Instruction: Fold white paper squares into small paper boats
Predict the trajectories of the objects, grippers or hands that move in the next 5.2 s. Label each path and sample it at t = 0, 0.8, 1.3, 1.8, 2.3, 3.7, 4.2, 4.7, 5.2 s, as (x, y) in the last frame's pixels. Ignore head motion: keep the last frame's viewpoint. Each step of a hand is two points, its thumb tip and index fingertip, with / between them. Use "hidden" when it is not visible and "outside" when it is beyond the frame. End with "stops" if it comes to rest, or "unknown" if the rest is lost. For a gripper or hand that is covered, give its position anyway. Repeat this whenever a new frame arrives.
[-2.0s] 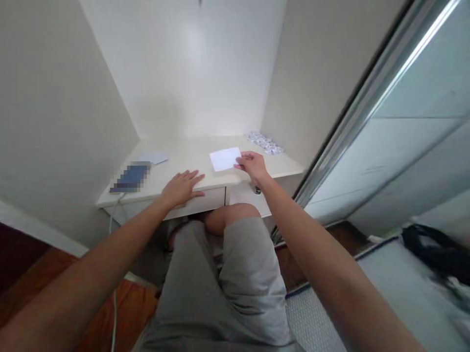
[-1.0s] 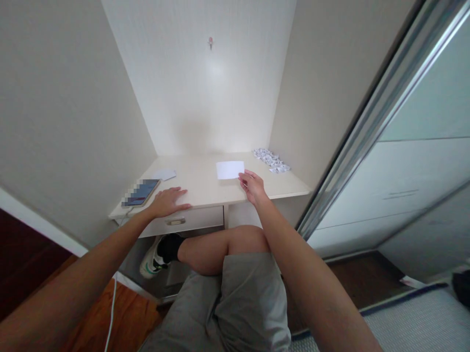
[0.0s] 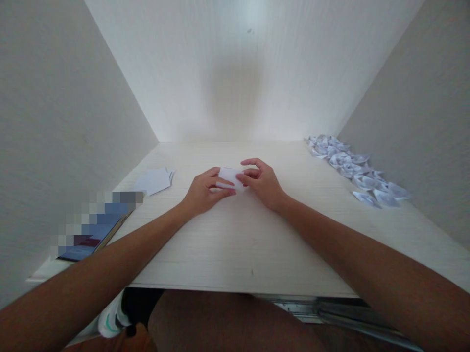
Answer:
left hand: (234, 192)/(234, 188) (228, 177)/(223, 167) (226, 178)/(223, 168) (225, 175)/(222, 168) (224, 176)/(220, 169) (225, 177)/(221, 171) (226, 177)/(221, 173) (226, 178)/(221, 174) (228, 181)/(223, 178)
right hand: (235, 176)/(241, 166) (231, 178)/(236, 173) (231, 178)/(235, 170) (233, 176)/(236, 169) (234, 176)/(236, 169) (234, 177)/(236, 169) (234, 176)/(233, 170) (235, 176)/(233, 171) (233, 181)/(232, 177)

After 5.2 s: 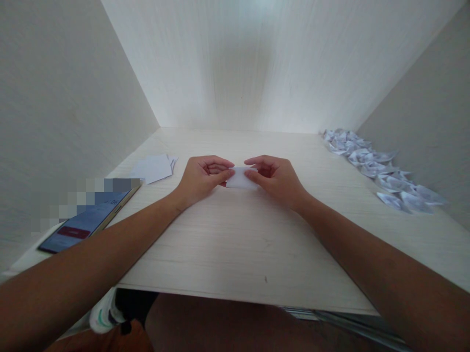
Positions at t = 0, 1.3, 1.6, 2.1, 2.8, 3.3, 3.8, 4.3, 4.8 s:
white paper square: (240, 178) (248, 182) (247, 189) (244, 194) (246, 194) (245, 196) (244, 196) (247, 194) (251, 189)
left hand: (240, 172)/(233, 168) (239, 176)/(235, 165) (238, 183)/(236, 170) (238, 184)/(236, 169) (243, 180)/(239, 165) (243, 182)/(238, 167) (243, 181)/(238, 165) (244, 194)/(245, 180) (244, 204)/(245, 180)
right hand: (244, 172)/(243, 168) (244, 172)/(248, 177) (242, 175)/(246, 183) (241, 177)/(244, 187) (239, 177)/(246, 186) (237, 179)/(244, 189) (237, 178)/(242, 186) (239, 176)/(246, 187) (246, 167)/(252, 177)

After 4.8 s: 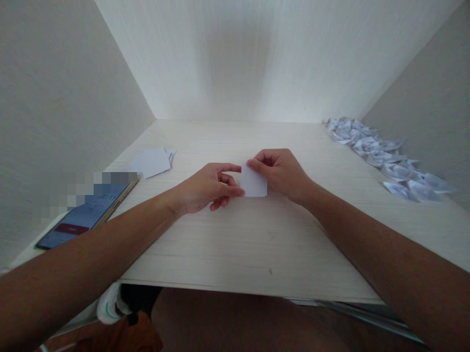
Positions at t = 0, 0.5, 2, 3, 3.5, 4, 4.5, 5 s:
white paper square: (254, 181) (267, 167) (242, 162) (243, 159) (248, 151) (247, 152) (246, 152) (243, 156)
left hand: (247, 197)/(247, 172) (246, 182)/(253, 157) (239, 157)/(233, 163) (242, 166)/(228, 160) (242, 169)/(241, 163) (238, 164)/(241, 164) (240, 164)/(236, 158) (241, 157)/(234, 146)
right hand: (248, 158)/(255, 169) (259, 148)/(270, 156) (252, 172)/(244, 163) (244, 167)/(248, 169) (246, 155)/(247, 161) (246, 153)/(246, 159) (246, 149)/(250, 161) (243, 155)/(248, 164)

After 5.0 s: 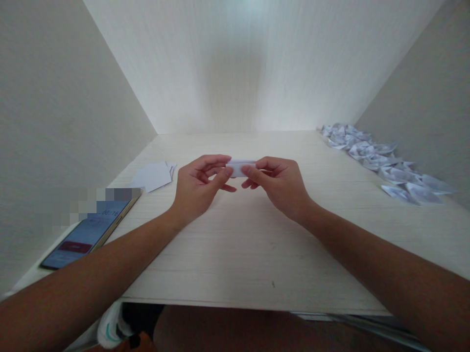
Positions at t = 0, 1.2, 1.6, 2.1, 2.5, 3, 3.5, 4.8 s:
white paper square: (239, 168) (240, 173) (240, 177) (241, 179) (241, 191) (245, 200) (240, 182) (239, 193)
left hand: (238, 170)/(230, 159) (237, 170)/(230, 165) (238, 172)/(231, 170) (241, 175)/(234, 171) (243, 186)/(237, 182) (242, 197)/(234, 188) (240, 183)/(232, 182) (239, 182)/(233, 167)
right hand: (238, 168)/(245, 175) (239, 170)/(241, 165) (237, 173)/(239, 169) (239, 173)/(239, 177) (241, 184)/(245, 193) (240, 194)/(249, 203) (244, 180)/(246, 188) (239, 188)/(246, 197)

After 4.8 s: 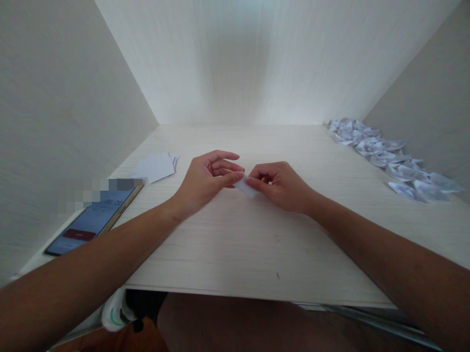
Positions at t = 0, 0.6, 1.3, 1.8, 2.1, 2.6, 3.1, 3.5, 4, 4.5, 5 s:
white paper square: (245, 186) (248, 185) (249, 184) (250, 181) (250, 179) (255, 192) (255, 196) (254, 194) (255, 182) (253, 186) (253, 181)
left hand: (246, 174)/(239, 159) (252, 177)/(239, 154) (251, 180)/(238, 157) (250, 180)/(238, 161) (249, 178)/(238, 159) (247, 185)/(243, 163) (248, 189)/(245, 162) (246, 188)/(246, 165) (254, 189)/(251, 183) (251, 185)/(244, 197) (255, 195)/(247, 204)
right hand: (245, 181)/(252, 190) (246, 179)/(254, 189) (246, 179)/(254, 188) (248, 175)/(255, 186) (248, 173)/(255, 185) (245, 179)/(259, 192) (246, 180)/(265, 193) (246, 179)/(262, 193) (251, 166)/(268, 181) (246, 169)/(263, 187) (251, 160)/(267, 178)

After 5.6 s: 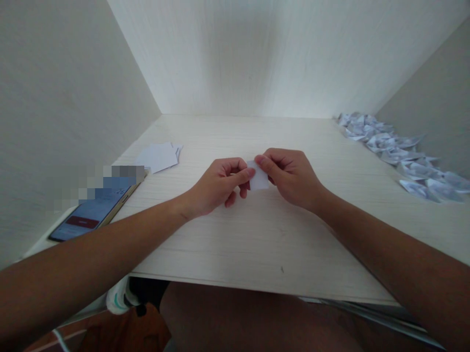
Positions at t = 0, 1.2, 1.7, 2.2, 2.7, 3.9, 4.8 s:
white paper square: (258, 175) (261, 209) (290, 163) (265, 187) (262, 182) (258, 167) (257, 171)
left hand: (265, 172)/(248, 181) (261, 208)/(246, 207) (259, 212)/(241, 210) (263, 190)/(246, 196) (266, 185)/(244, 190) (258, 169)/(256, 148) (258, 169)/(256, 159)
right hand: (254, 157)/(270, 176) (240, 197)/(267, 205) (278, 136)/(301, 160) (248, 168)/(272, 186) (277, 134)/(285, 160) (267, 157)/(261, 165) (256, 160)/(255, 161)

